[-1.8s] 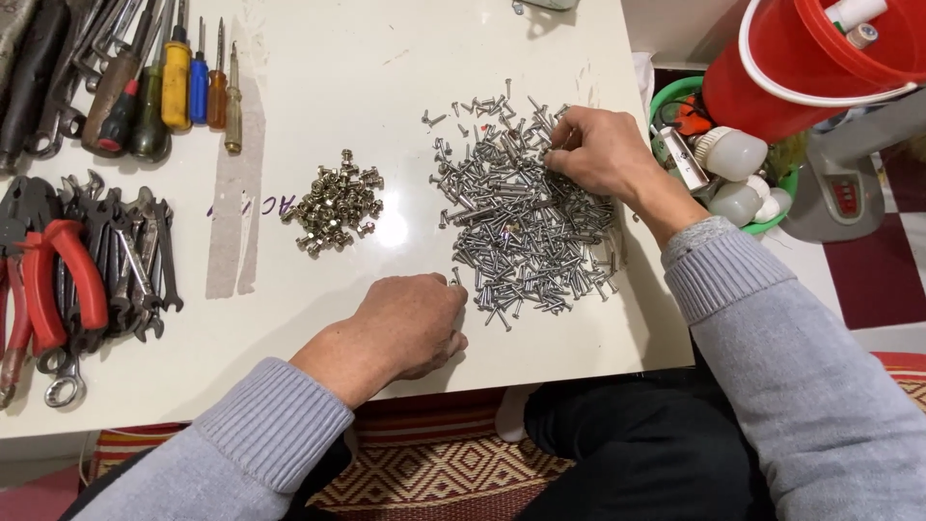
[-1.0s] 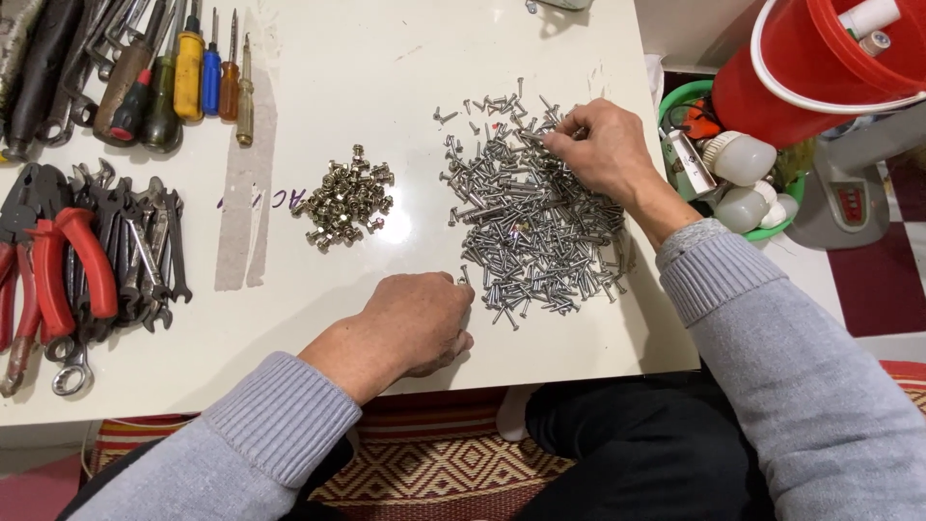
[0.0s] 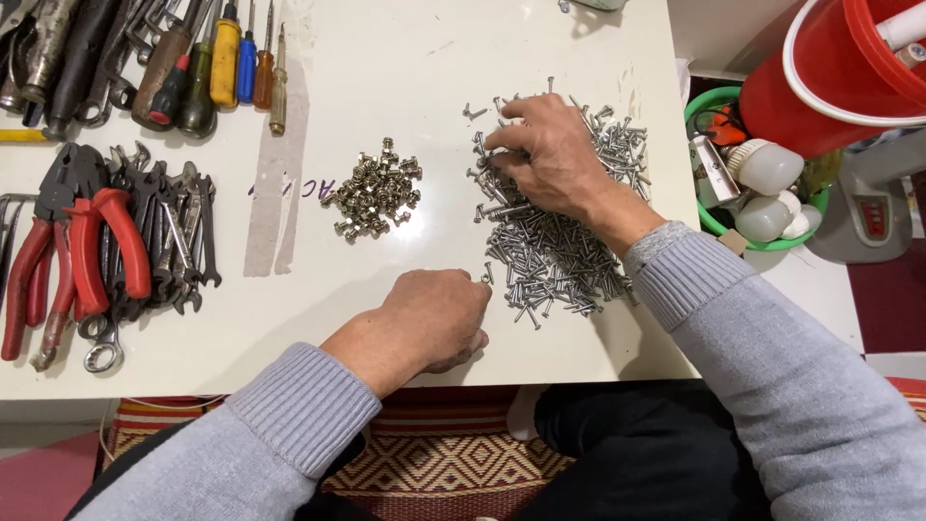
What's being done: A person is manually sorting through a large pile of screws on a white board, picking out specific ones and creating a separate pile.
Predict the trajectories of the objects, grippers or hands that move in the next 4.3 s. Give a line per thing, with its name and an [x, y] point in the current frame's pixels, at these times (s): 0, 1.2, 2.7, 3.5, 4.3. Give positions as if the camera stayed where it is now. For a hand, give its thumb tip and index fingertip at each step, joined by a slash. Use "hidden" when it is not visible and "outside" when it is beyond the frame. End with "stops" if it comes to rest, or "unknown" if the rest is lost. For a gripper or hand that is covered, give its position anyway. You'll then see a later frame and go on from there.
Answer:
right hand: [496, 152]/[487, 152] [524, 185]/[523, 162] [592, 171]/[587, 151] [602, 171]/[622, 132] [553, 180]/[567, 154]

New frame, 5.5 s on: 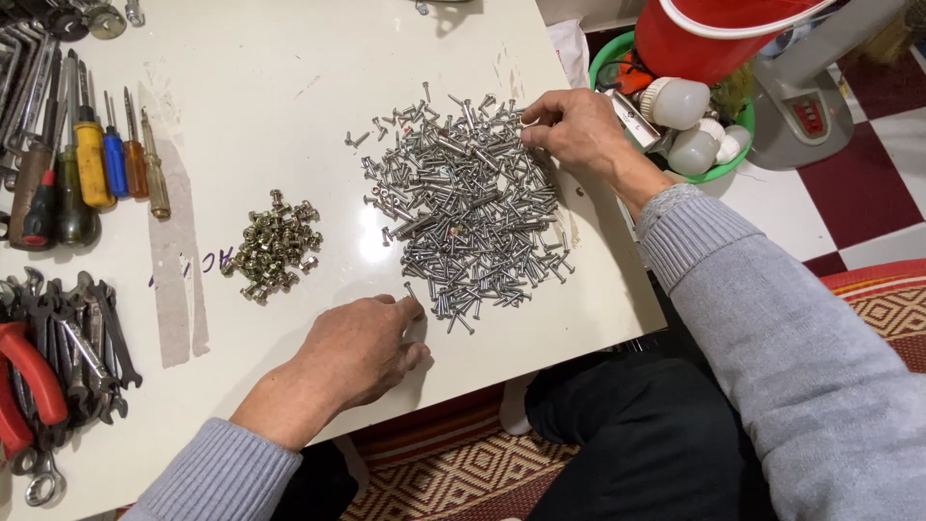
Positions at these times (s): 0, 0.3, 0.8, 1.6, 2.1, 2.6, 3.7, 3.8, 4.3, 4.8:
small silver fastener: hidden hidden hidden hidden hidden hidden hidden [485, 133] [470, 64] outside
left hand: [422, 352]/[411, 326] [420, 353]/[410, 326] [420, 353]/[410, 326] [421, 348]/[408, 324] [411, 350]/[409, 323] [413, 346]/[410, 320] [430, 339]/[421, 320] [431, 339]/[422, 319] [436, 338]/[425, 326] [440, 332]/[429, 317]
right hand: [525, 137]/[522, 123] [501, 170]/[504, 125] [506, 138]/[505, 131] [491, 130]/[484, 130] [496, 128]/[476, 121] [491, 135]/[485, 134] [485, 144]/[495, 144] [489, 143]/[498, 146] [482, 74]/[480, 75] outside

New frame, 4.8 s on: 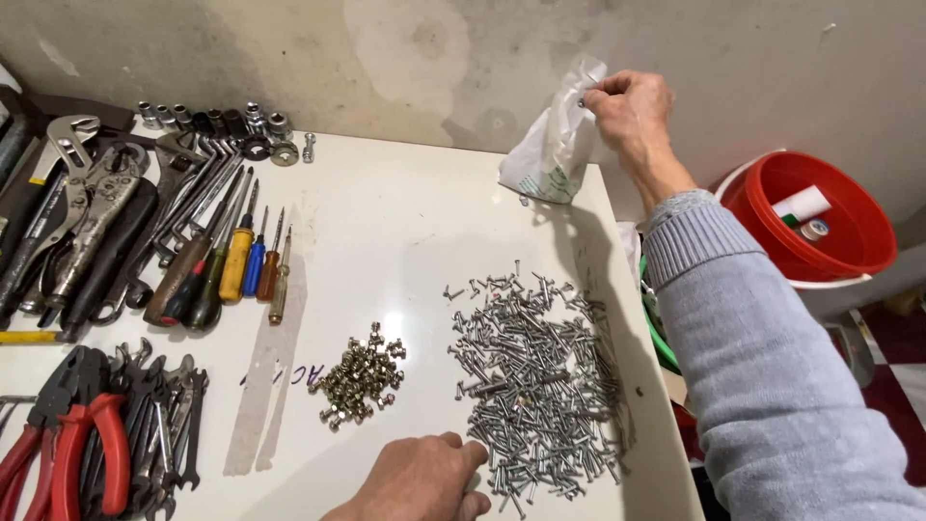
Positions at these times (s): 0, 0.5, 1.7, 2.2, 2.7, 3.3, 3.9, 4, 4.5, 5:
pile of silver screws: [535, 384] [535, 384] [516, 362] [515, 364] [511, 361] [516, 367] stops
left hand: [486, 495]/[474, 472] [484, 470]/[481, 451] [485, 442]/[484, 389] [471, 405]/[479, 394] [462, 411]/[470, 393] [462, 404]/[474, 395] [472, 403]/[474, 381] [472, 405]/[475, 383] [466, 396]/[476, 383] [462, 400]/[475, 382]
right hand: [591, 99]/[592, 96] [601, 107]/[602, 106] [554, 436]/[553, 377] [555, 398]/[549, 389] [530, 384]/[528, 379] [549, 365]/[542, 360] [535, 324]/[537, 312] [532, 326]/[532, 317] [555, 349]/[563, 325] [560, 368]/[558, 354]

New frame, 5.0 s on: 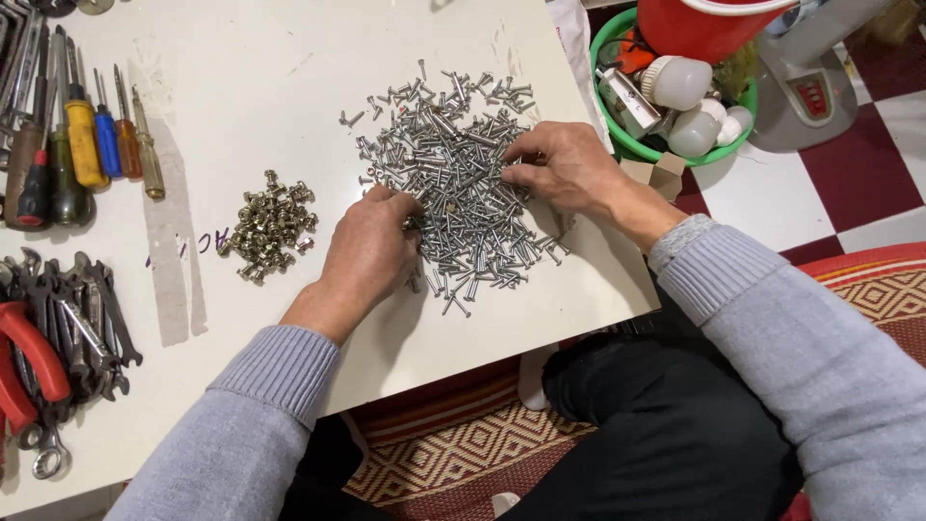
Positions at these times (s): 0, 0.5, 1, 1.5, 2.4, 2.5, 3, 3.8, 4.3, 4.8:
left hand: [407, 236]/[419, 215] [411, 243]/[422, 221] [365, 290]/[370, 281] [374, 284]/[377, 274] [357, 296]/[355, 292] [345, 300]/[345, 297] [341, 300]/[348, 294] [366, 302]/[368, 285] [373, 311]/[368, 290] [361, 308]/[367, 294]
right hand: [505, 176]/[503, 161] [512, 183]/[511, 169] [482, 288]/[460, 215] [436, 306]/[416, 255] [398, 275]/[410, 262] [402, 268]/[413, 256] [433, 184]/[436, 179] [398, 168]/[381, 175] [382, 182]/[373, 178] [364, 177]/[357, 174]

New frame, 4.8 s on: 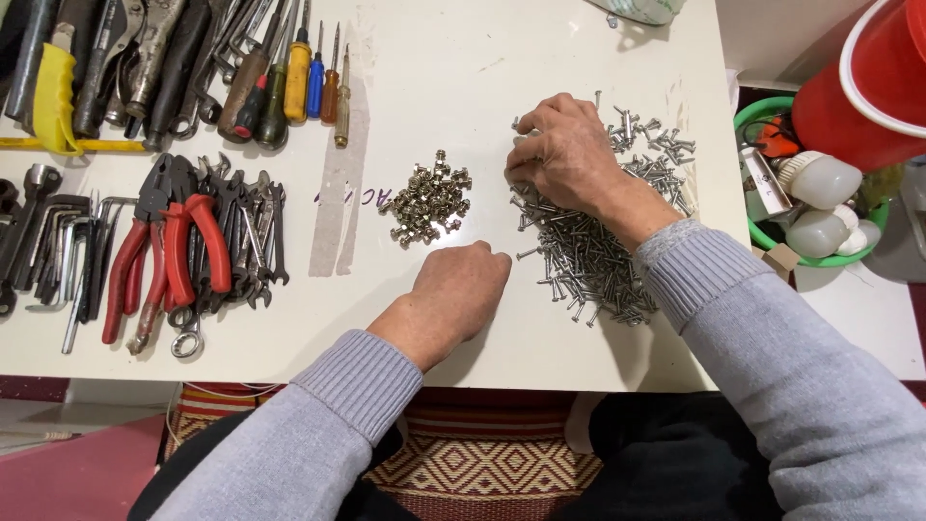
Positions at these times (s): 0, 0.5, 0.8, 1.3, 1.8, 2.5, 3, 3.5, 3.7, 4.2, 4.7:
pile of silver screws: [600, 210] [598, 210] [604, 209] [603, 210] [602, 211] [608, 189] [599, 189] [604, 184] [605, 193] stops
small brass nut: hidden [506, 168] [481, 174] stops
left hand: [478, 289]/[484, 279] [464, 281]/[466, 284] [458, 277]/[462, 280] [456, 262]/[461, 265] [493, 273]/[492, 268] [515, 298]/[500, 226] [514, 294]/[499, 213] [478, 263]/[478, 207] [474, 238]/[472, 193] [451, 229]/[452, 193] [436, 233]/[442, 210]
right hand: [511, 173]/[507, 169] [518, 173]/[512, 166] [494, 182]/[487, 176] [530, 196]/[527, 190] [541, 226]/[546, 197] [556, 317]/[544, 262] [549, 258]/[544, 225] [534, 282]/[532, 228] [503, 290]/[494, 247] [509, 232]/[514, 224] [468, 268]/[471, 257]

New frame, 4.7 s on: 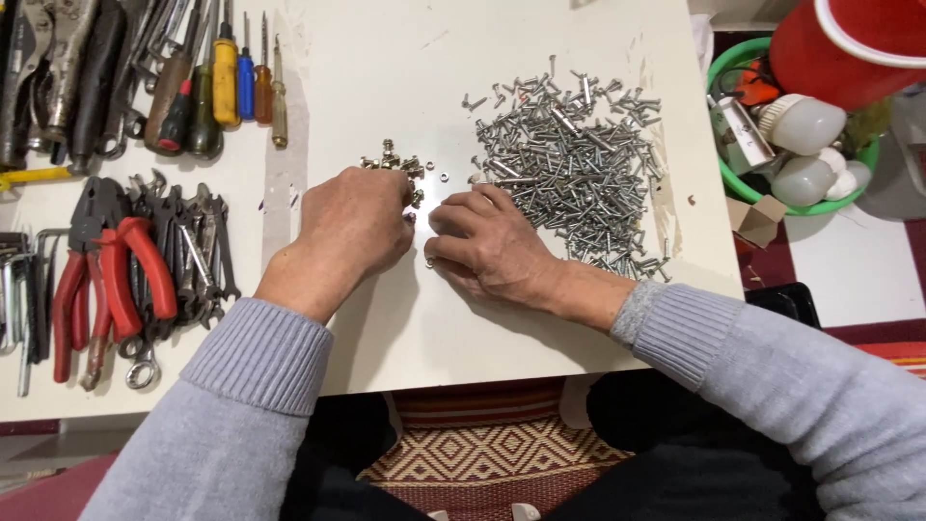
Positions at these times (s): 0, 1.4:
left hand: [390, 230]/[395, 204] [417, 247]/[405, 228]
right hand: [431, 261]/[434, 250] [466, 153]/[460, 129]

